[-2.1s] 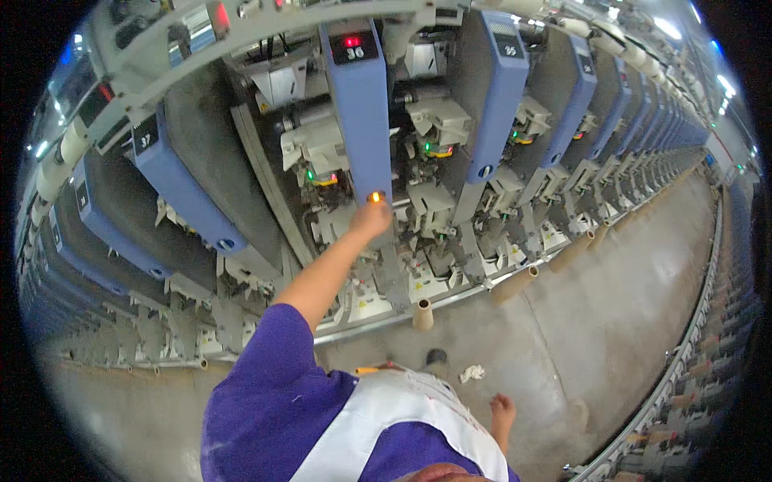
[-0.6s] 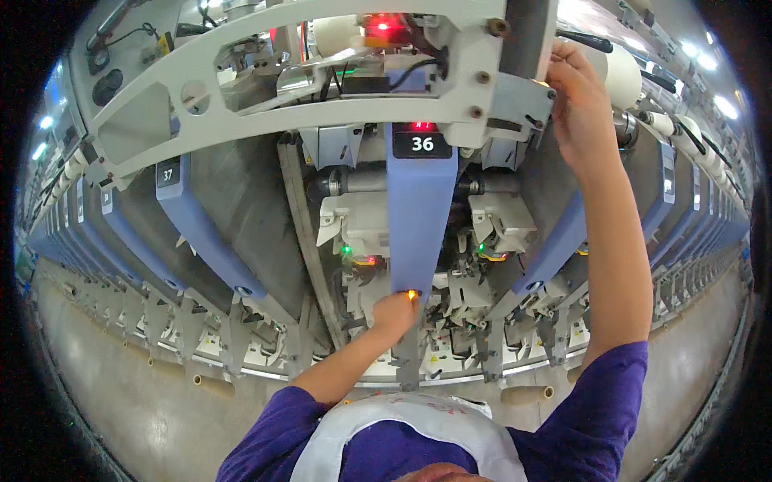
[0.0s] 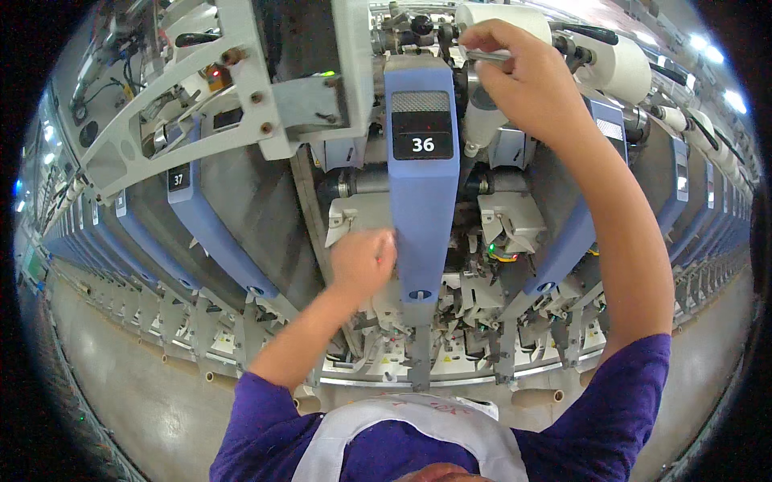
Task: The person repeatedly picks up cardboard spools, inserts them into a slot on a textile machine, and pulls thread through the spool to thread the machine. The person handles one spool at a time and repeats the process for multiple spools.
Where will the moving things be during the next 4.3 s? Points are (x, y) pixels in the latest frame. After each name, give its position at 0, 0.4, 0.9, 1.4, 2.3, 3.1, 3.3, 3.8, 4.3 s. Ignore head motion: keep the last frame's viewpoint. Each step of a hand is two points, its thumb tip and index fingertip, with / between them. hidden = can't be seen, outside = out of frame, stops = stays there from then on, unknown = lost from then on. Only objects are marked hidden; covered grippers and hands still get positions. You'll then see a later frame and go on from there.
brown cardboard cone spool: hidden hidden hidden hidden (279, 294) (366, 362) (374, 367) (365, 367) (349, 366)
left hand: (390, 242)/(388, 240) (349, 86)/(344, 73) (360, 46)/(356, 47) (348, 51)/(344, 52) (305, 332)/(296, 274) (360, 396)/(368, 353) (364, 399)/(373, 356) (357, 396)/(365, 355) (346, 390)/(350, 355)
right hand: (487, 63)/(472, 41) (438, 311)/(411, 298) (482, 352)/(478, 342) (481, 362)/(477, 355) (446, 383)/(438, 376) (423, 384)/(415, 378) (425, 377)/(416, 372) (399, 337)/(395, 330) (368, 309)/(372, 304)

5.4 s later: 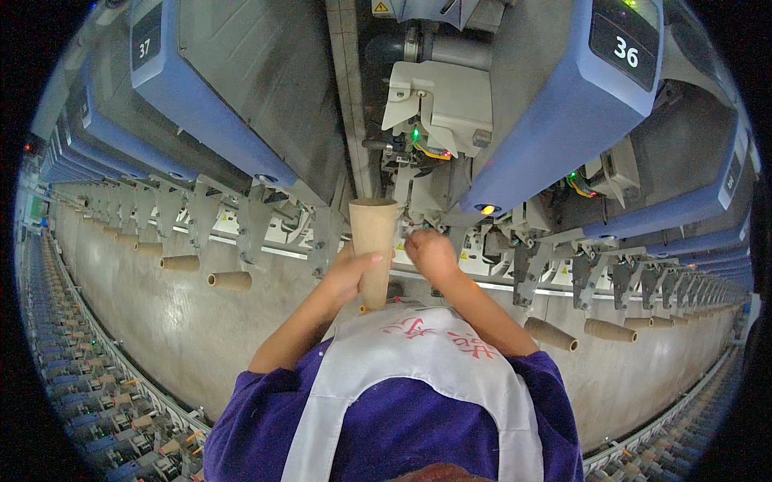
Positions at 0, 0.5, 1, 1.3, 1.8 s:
brown cardboard cone spool: (374, 248) (332, 228) (427, 245) (454, 242) hidden
left hand: (377, 257)/(386, 244) (340, 246)/(314, 223) (430, 259)/(409, 212) (452, 259)/(434, 195) unknown
right hand: (412, 242)/(418, 243) (458, 254)/(466, 241) (452, 292)/(449, 289) (474, 216)/(486, 159) unknown

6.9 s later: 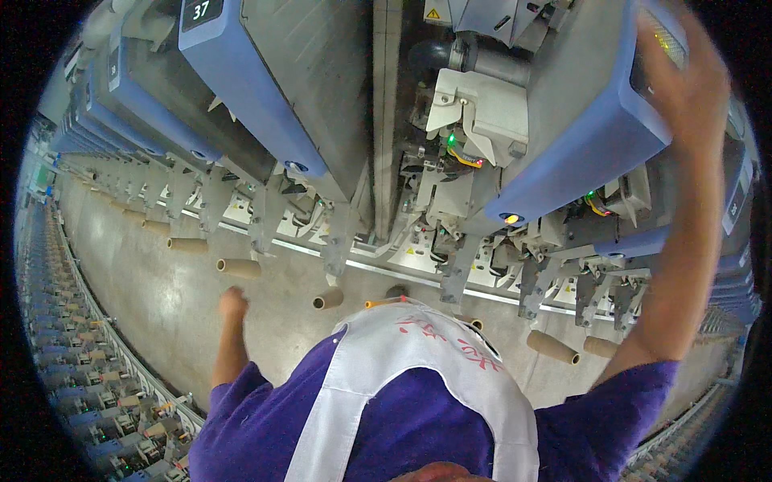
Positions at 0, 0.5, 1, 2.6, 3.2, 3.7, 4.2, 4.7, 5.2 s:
left hand: (240, 298)/(240, 290) (344, 269)/(346, 267) (350, 286)/(349, 284) (584, 323)/(591, 297) unknown
right hand: (643, 28)/outside (503, 229)/(508, 229) (500, 217)/(492, 229) (587, 292)/(640, 268) (519, 355)/(537, 344) (494, 360)/(521, 347) (484, 241)/(489, 225) (435, 173)/(446, 159) (457, 185)/(467, 165)

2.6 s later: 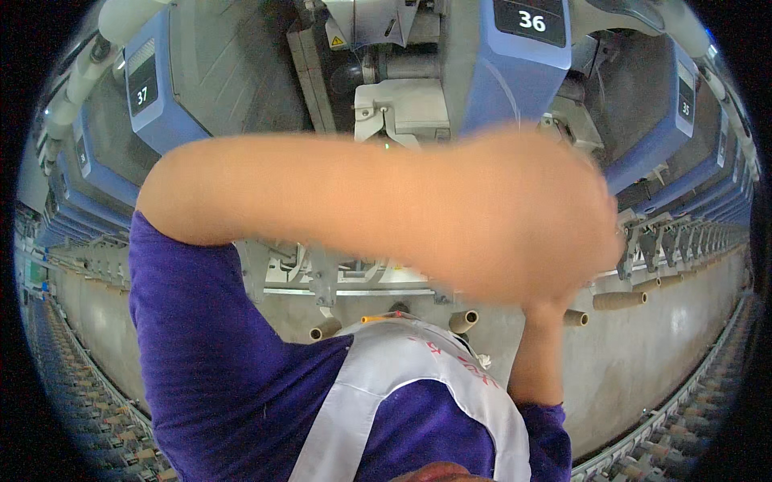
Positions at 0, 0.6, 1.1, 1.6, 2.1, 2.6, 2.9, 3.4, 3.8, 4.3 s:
right hand: (539, 243)/(592, 201) (525, 334)/(541, 318) (502, 346)/(526, 325) (450, 233)/(451, 217) (390, 185)/(397, 168) (411, 189)/(416, 168) (468, 214)/(474, 218) (466, 210)/(478, 220) (467, 206)/(462, 221) (464, 208)/(477, 220)

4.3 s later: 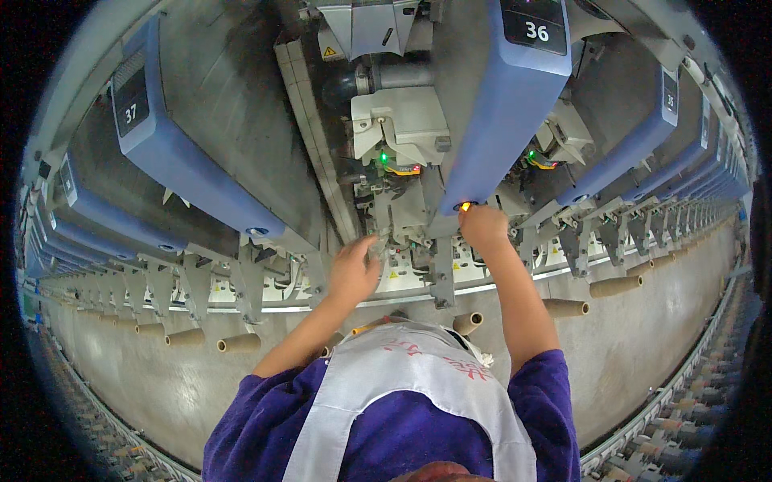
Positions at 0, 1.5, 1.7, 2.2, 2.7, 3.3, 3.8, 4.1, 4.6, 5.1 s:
left hand: (374, 260)/(373, 240) outside outside outside (345, 185)/(353, 160) (352, 229)/(351, 208) (369, 180)/(354, 157) (366, 175)/(362, 168) (363, 174)/(361, 172) (366, 167)/(361, 165)
right hand: (460, 212)/(474, 222) (378, 194)/(386, 178) (381, 197)/(387, 179) (445, 222)/(445, 220) (466, 209)/(462, 221) (456, 230)/(463, 234) (418, 258)/(415, 251) (417, 265)/(416, 262) (407, 241)/(407, 228) (378, 198)/(379, 191)

